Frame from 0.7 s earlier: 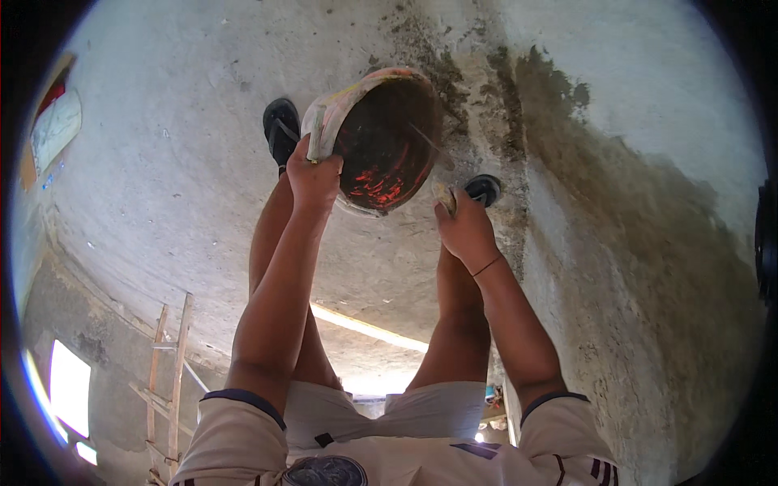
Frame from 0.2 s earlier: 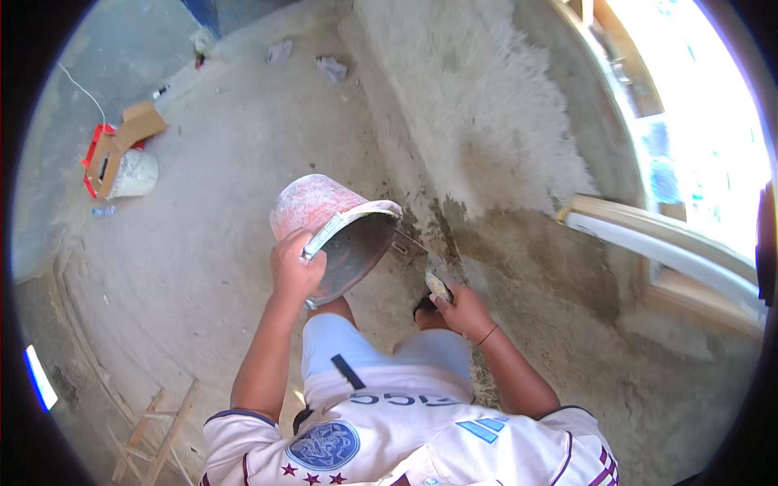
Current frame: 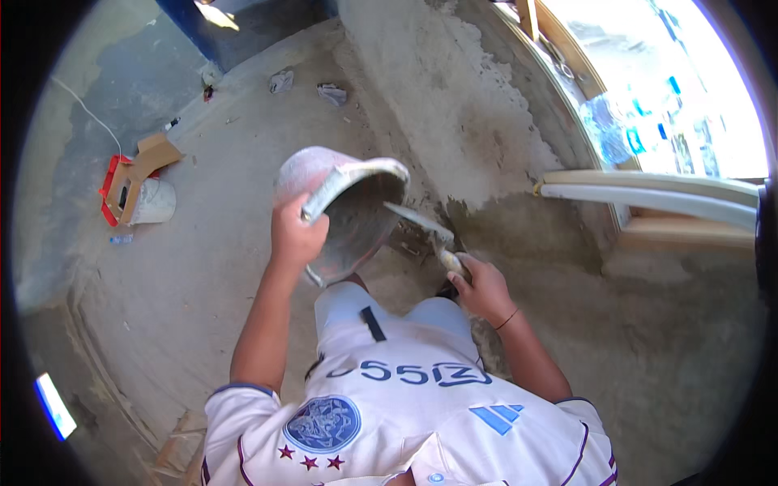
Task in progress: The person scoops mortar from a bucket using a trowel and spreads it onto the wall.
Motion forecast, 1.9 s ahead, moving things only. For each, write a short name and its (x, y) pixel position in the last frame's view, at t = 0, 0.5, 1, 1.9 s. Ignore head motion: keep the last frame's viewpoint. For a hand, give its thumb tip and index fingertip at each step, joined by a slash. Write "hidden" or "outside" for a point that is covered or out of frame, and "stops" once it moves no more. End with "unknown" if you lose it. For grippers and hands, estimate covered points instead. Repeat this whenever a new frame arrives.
mortar-stained red bucket: (340, 213) (368, 196) (382, 216) (295, 256)
pointed trowel with wooden handle: (435, 238) (417, 248) (457, 267) (321, 249)
left hand: (318, 216)/(311, 216) (315, 196)/(314, 187) (317, 216)/(312, 205) (256, 286)/(243, 282)
right hand: (452, 278)/(459, 263) (444, 294)/(451, 270) (470, 319)/(480, 295) (413, 262)/(420, 256)

